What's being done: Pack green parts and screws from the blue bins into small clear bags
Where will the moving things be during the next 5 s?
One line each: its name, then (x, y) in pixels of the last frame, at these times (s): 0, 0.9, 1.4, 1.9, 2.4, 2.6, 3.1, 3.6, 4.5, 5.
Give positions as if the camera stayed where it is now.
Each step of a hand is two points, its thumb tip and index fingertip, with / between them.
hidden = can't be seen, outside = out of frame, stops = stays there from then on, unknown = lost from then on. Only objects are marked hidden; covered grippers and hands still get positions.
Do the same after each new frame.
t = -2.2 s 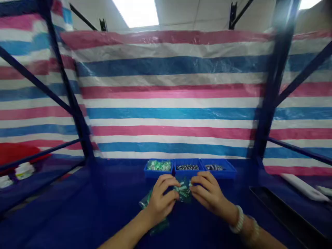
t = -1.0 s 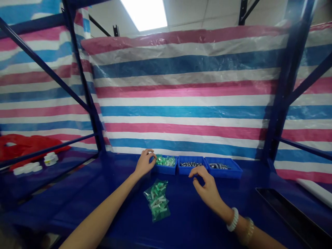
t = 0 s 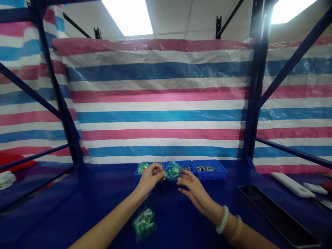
small clear bag of green parts: (173, 171) (175, 184) (146, 150) (146, 165) (149, 166) (148, 165) (146, 166) (146, 167) hidden hidden
small clear bag of green parts: (127, 205) (127, 205) (127, 205) (127, 205) (127, 205) (127, 205) (127, 205) (127, 205) (137, 188) (150, 176)
left hand: (166, 173)/(162, 173) (168, 188)/(173, 190) (144, 147)/(143, 148) (144, 158)/(145, 155) (155, 158)/(155, 156) (151, 158)/(152, 156) (150, 159)/(150, 157) (147, 159)/(147, 157) (152, 192)/(153, 184) (170, 188)/(167, 182)
right hand: (179, 178)/(178, 172) (185, 181)/(181, 184) (183, 175)/(181, 175) (182, 177)/(181, 176) (181, 179)/(180, 178) (181, 179)/(179, 178) (181, 180)/(179, 179) (180, 182)/(178, 180) (173, 190)/(173, 182) (174, 187)/(177, 186)

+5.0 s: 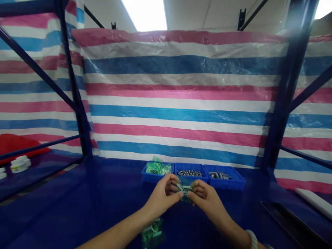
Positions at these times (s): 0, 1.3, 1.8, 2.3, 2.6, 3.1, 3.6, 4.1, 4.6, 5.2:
small clear bag of green parts: (186, 189) (167, 162) (166, 161) hidden hidden hidden hidden hidden hidden hidden
small clear bag of green parts: (153, 231) (153, 231) (153, 231) (153, 231) (152, 226) (181, 191) (183, 194) (186, 192) (156, 157) (158, 164)
left hand: (183, 194)/(179, 186) (171, 157)/(169, 155) (169, 158)/(168, 156) (170, 159)/(173, 156) (158, 229)/(167, 203) (185, 193)/(183, 177) (185, 193)/(180, 190) (181, 193)/(181, 193) (155, 153)/(154, 153) (143, 164)/(150, 164)
right hand: (187, 193)/(190, 192) (194, 185)/(191, 181) (193, 186)/(190, 182) (191, 189)/(188, 186) (190, 190)/(187, 189) (185, 193)/(185, 190) (185, 196)/(184, 191) (191, 193)/(191, 192) (192, 185)/(192, 184) (192, 188)/(191, 186)

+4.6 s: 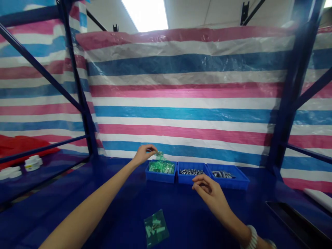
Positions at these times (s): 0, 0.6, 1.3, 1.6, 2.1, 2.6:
small clear bag of green parts: (159, 156) (160, 163) hidden hidden hidden hidden
small clear bag of green parts: (156, 228) (156, 228) (166, 222) (187, 194) (188, 196) (181, 179)
left hand: (157, 151)/(157, 152) (145, 162)/(153, 162) (162, 228)/(172, 215) (186, 192)/(179, 180) (180, 199)/(182, 207) (175, 174)/(173, 173)
right hand: (194, 183)/(193, 182) (193, 186)/(193, 184) (185, 199)/(185, 193) (187, 193)/(187, 194) (195, 194)/(194, 201) (195, 183)/(193, 180)

